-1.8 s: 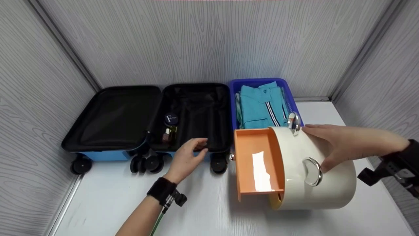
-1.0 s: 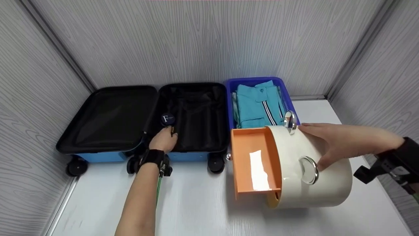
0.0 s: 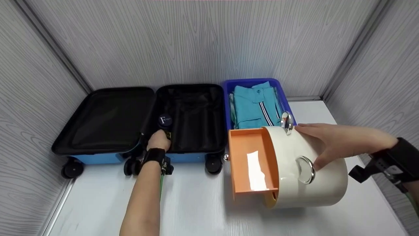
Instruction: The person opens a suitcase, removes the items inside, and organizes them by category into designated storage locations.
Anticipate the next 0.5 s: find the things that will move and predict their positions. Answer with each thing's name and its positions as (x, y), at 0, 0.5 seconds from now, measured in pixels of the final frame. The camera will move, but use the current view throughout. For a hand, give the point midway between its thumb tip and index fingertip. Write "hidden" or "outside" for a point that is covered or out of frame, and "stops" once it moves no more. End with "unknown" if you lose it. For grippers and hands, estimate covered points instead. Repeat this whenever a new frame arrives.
left hand: (166, 136) (166, 128)

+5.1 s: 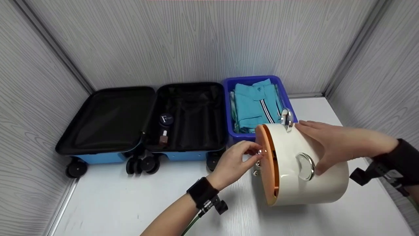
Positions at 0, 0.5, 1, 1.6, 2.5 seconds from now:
yellow organizer drawer: (268, 188) (268, 188) (267, 177) (265, 173) (250, 166)
left hand: (259, 150) (263, 150) (260, 159) (258, 160) (227, 163)

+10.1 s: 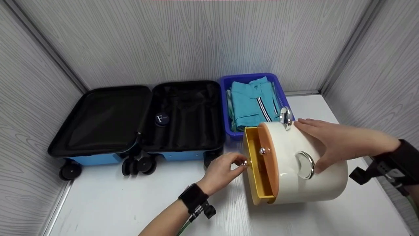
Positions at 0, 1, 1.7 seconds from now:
yellow organizer drawer: (257, 166) (268, 173) (269, 173)
left hand: (245, 161) (257, 162) (252, 168)

